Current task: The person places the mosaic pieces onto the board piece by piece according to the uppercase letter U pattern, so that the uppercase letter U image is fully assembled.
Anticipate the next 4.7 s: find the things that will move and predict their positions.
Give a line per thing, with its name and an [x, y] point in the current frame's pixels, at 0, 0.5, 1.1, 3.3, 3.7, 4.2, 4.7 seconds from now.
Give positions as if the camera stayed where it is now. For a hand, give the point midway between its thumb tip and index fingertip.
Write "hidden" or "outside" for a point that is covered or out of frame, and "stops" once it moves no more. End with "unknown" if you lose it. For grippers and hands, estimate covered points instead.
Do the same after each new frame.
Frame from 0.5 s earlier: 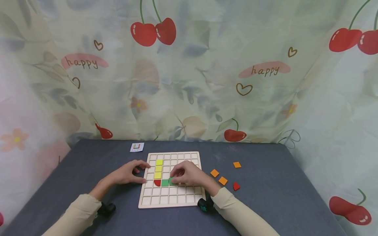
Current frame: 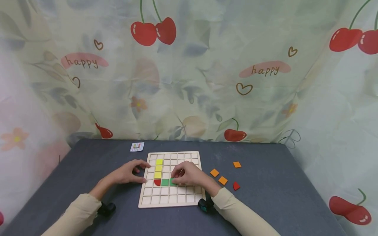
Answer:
right hand: [173, 178] [172, 178] [172, 179] [227, 173] [233, 177] [233, 180] [233, 182]

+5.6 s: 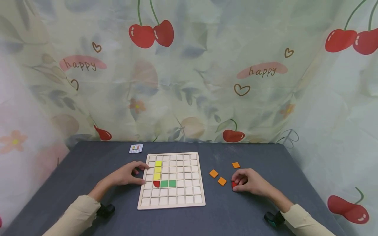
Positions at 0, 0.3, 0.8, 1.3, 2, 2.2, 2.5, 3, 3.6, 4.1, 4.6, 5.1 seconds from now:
red quarter-circle tile: [234, 185] [234, 185] [235, 185] [233, 186] [224, 183] [221, 182] [215, 181] [204, 180] [195, 181] [189, 180] [182, 180] [179, 180]
right hand: [231, 183] [230, 183] [232, 183] [231, 181] [222, 178] [219, 177] [213, 176] [204, 176] [195, 177] [188, 176] [181, 176] [176, 175]

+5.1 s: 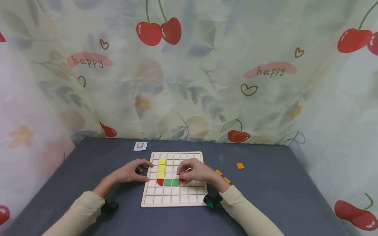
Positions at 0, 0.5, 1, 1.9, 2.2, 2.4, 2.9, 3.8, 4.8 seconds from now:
right hand: [180, 174] [182, 172] [185, 176] [185, 177] [184, 178] [184, 178] [184, 178] [184, 179] [195, 171]

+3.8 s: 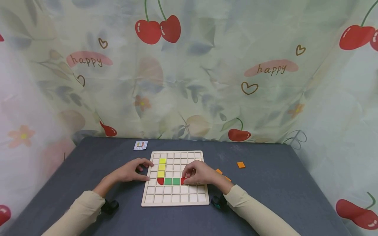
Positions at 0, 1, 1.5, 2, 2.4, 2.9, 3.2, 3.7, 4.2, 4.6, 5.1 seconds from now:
right hand: [184, 178] [196, 170] [212, 170] [224, 174] [226, 176] stops

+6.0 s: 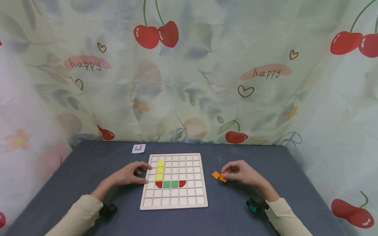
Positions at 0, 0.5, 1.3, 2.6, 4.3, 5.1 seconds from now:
orange square tile: [223, 178] [216, 175] [202, 174] [185, 173] [182, 176] [182, 177]
right hand: [221, 173] [214, 170] [199, 169] [184, 168] [182, 173] [185, 170]

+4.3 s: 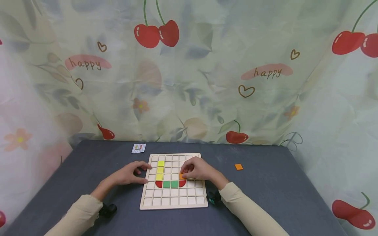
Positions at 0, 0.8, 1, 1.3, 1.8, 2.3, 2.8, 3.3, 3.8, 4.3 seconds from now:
right hand: [182, 173] [185, 170] [189, 169] [197, 168] [211, 168] [220, 170] [218, 172] [216, 173] stops

